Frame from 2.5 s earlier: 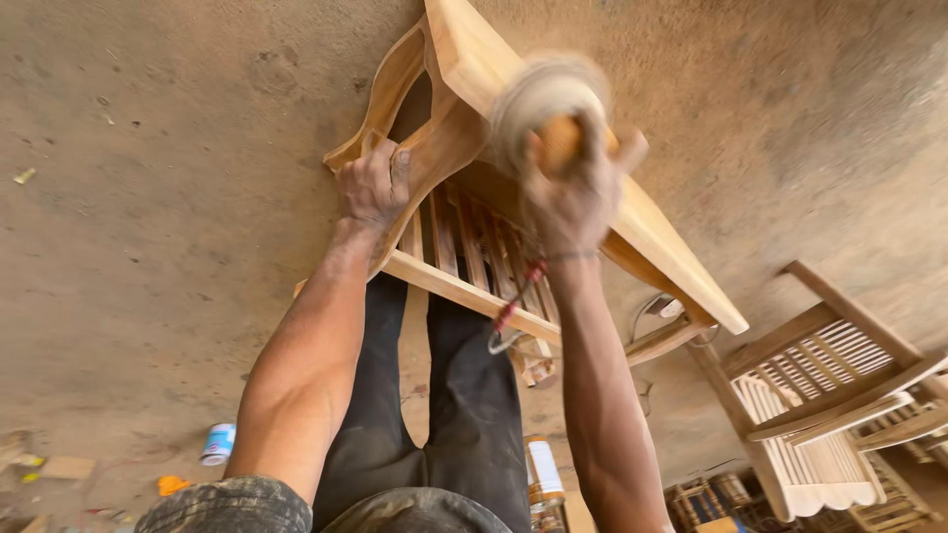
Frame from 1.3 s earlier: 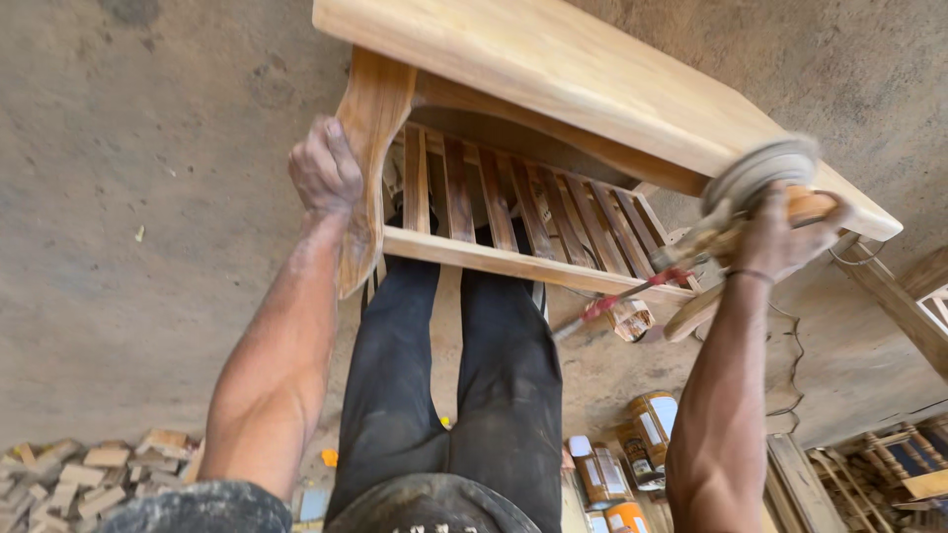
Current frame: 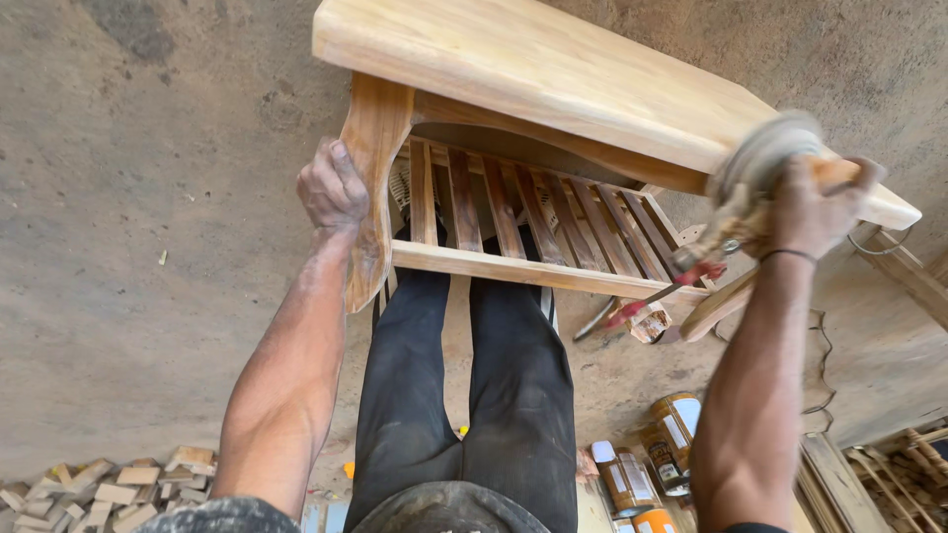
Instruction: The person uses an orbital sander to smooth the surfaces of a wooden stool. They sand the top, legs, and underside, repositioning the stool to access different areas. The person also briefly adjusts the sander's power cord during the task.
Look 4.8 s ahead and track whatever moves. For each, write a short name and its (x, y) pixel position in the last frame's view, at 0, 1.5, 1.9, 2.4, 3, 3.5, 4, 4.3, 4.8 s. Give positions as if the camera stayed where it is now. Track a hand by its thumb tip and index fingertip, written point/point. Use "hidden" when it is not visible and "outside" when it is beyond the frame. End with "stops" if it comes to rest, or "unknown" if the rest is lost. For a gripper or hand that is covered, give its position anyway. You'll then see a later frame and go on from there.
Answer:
wooden stool with slatted shelf: (548, 155) (609, 169) (643, 192) (594, 175) (545, 188) (477, 165) (464, 161) (441, 153) (413, 136)
orange and grey orbital sander with hose: (779, 175) (864, 231) (851, 237) (804, 194) (582, 106) outside outside outside outside
left hand: (339, 136)/(347, 149) (520, 136)/(471, 62) (672, 228)/(695, 178) (521, 161)/(524, 108) (409, 106)/(360, 42) (361, 117)/(361, 116) (337, 113)/(369, 126) (342, 106)/(375, 122) (344, 68)/(365, 85)
right hand: (791, 161)/(836, 147) (864, 234)/(915, 237) (836, 242)/(881, 243) (780, 206)/(836, 198) (549, 126)/(584, 95) (355, 34)/outside (271, 35)/outside outside outside

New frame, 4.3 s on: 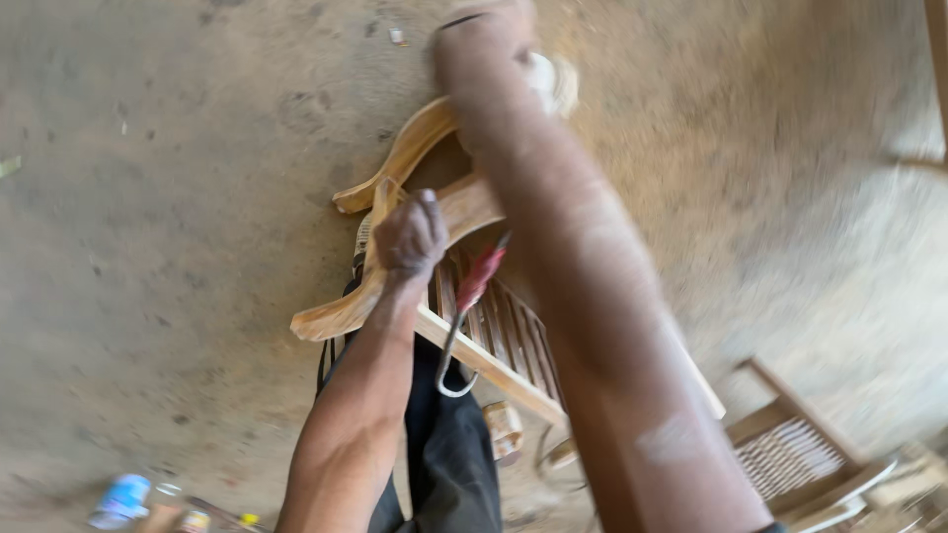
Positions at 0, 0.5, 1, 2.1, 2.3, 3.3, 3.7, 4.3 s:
wooden stool with slatted shelf: (481, 252) (479, 232) (478, 239) (488, 243) (481, 235) (490, 246) (497, 243) (512, 259)
orange and grey orbital sander with hose: (533, 86) (535, 67) (547, 58) (556, 73) (560, 49) (601, 85) (592, 92) (620, 172)
left hand: (430, 178)/(432, 197) (456, 158)/(455, 174) (469, 158)/(466, 182) (463, 155)/(466, 181) (463, 162)/(463, 181) (451, 167)/(456, 186) (435, 177)/(440, 193) (423, 180)/(428, 211)
right hand: (443, 61)/(441, 26) (504, 71)/(503, 37) (531, 73)/(518, 36) (553, 94)/(565, 18) (545, 52)/outside (605, 114)/(632, 53) (595, 77)/(590, 41) (621, 170)/(641, 138)

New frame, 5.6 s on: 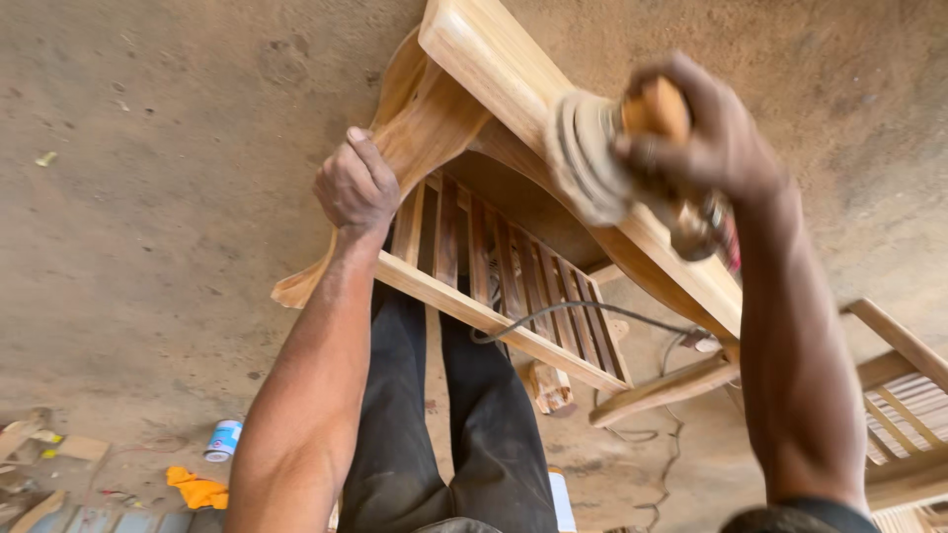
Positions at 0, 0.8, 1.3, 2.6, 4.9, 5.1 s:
wooden stool with slatted shelf: (518, 207) (532, 200) (535, 212) (516, 203) hidden (607, 272)
orange and grey orbital sander with hose: (619, 145) (639, 170) (657, 279) (670, 226) (726, 338) (737, 355)
left hand: (359, 129)/(368, 155) (333, 128)/(348, 151) (319, 127)/(335, 154) (275, 113)/(268, 126) unknown
right hand: (605, 146)/(620, 89) (633, 169)/(639, 130) (621, 293)/(653, 281) (663, 226)/(680, 188) (716, 353)/(741, 328) (705, 361)/(739, 356)

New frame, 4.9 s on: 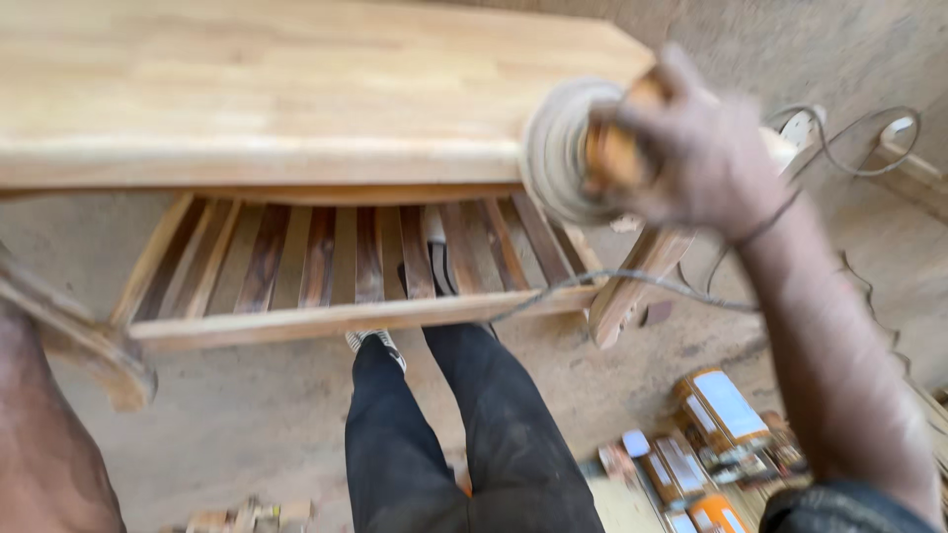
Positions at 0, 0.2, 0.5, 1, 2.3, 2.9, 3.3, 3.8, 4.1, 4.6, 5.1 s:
wooden stool with slatted shelf: hidden (370, 172) (362, 181) (402, 185) (422, 189) (432, 192) (434, 188) (434, 179) (444, 182) (436, 183) (420, 183)
orange and grey orbital sander with hose: (595, 151) (668, 158) (657, 111) (623, 144) (786, 163) (680, 111) (761, 173) (746, 172) (749, 164) (772, 168) (784, 170)
right hand: (599, 182)/(605, 119) (629, 196)/(665, 159) (641, 139)/(678, 74) (621, 158)/(625, 98) (742, 180)/(799, 158) (663, 116)/(660, 60) (716, 192)/(767, 162) (766, 166)/(761, 144) (771, 157)/(769, 133) (795, 165)/(798, 142) (775, 171)/(820, 147)

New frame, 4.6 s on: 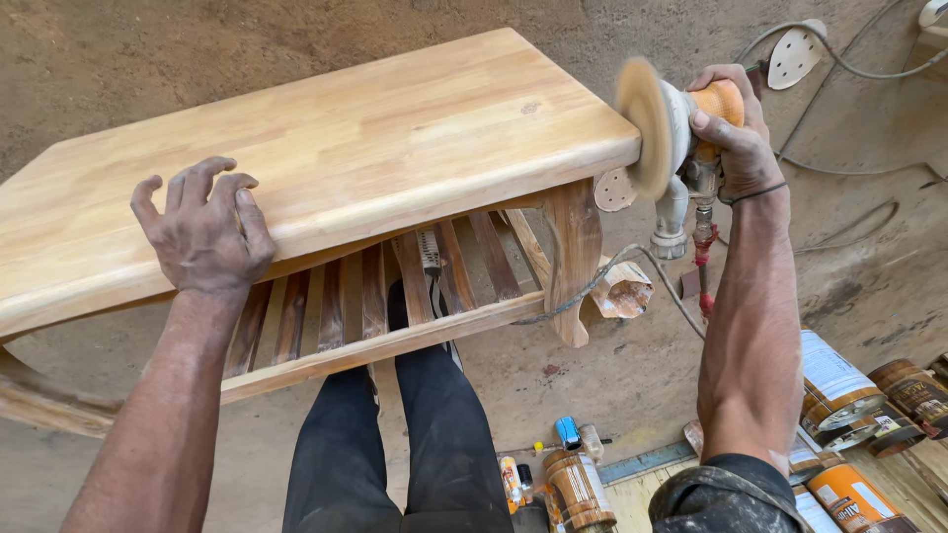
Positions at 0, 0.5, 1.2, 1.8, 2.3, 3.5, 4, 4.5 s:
wooden stool with slatted shelf: (341, 230) (328, 232) (342, 229) (357, 216) (351, 224) (343, 221) stops
orange and grey orbital sander with hose: (677, 126) (671, 130) (651, 143) (662, 141) (660, 124) (681, 95) (679, 127) (638, 153)
left hand: (232, 201)/(243, 198) (231, 194)/(243, 195) (214, 204)/(231, 201) (204, 200)/(221, 200) (210, 209)/(225, 211) (226, 202)/(241, 207) (237, 193)/(247, 195) (229, 201)/(245, 206)
right hand: (694, 119)/(701, 89) (658, 135)/(705, 95) (648, 150)/(692, 125) (674, 131)/(680, 118) (676, 118)/(679, 86) (700, 88)/(703, 50) (672, 129)/(720, 88) (615, 158)/(674, 120)

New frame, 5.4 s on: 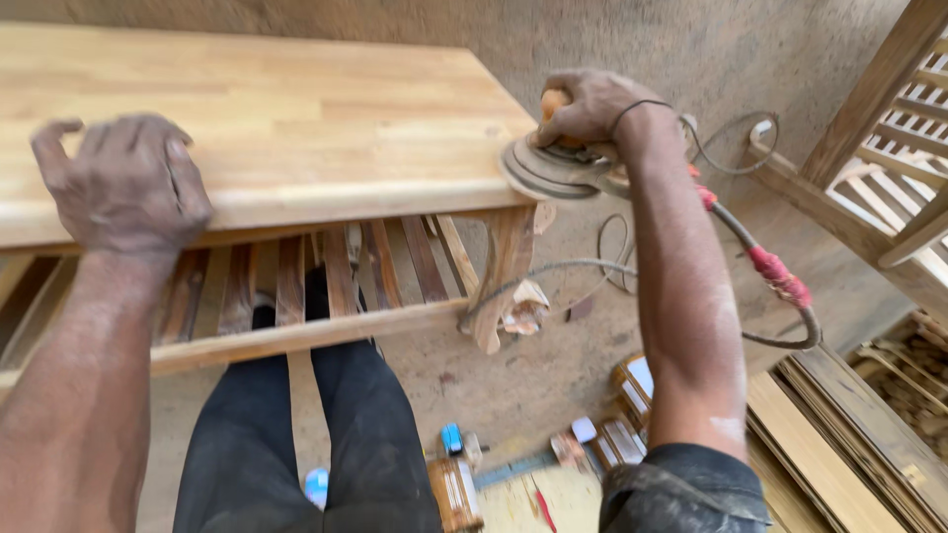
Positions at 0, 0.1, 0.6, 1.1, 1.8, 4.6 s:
wooden stool with slatted shelf: (274, 200) (273, 198) (247, 199) (260, 203) (278, 208) (133, 222)
orange and grey orbital sander with hose: (555, 151) (562, 161) (576, 215) (575, 143) (550, 187) (369, 183)
left hand: (155, 156)/(167, 165) (162, 157)/(170, 164) (188, 143)/(187, 147) (170, 152)/(178, 160) (149, 159)/(160, 166) outside
right hand: (535, 146)/(546, 103) (557, 149)/(569, 116) (563, 217)/(607, 200) (558, 123)/(590, 92) (532, 199)/(578, 176) (370, 190)/(390, 161)

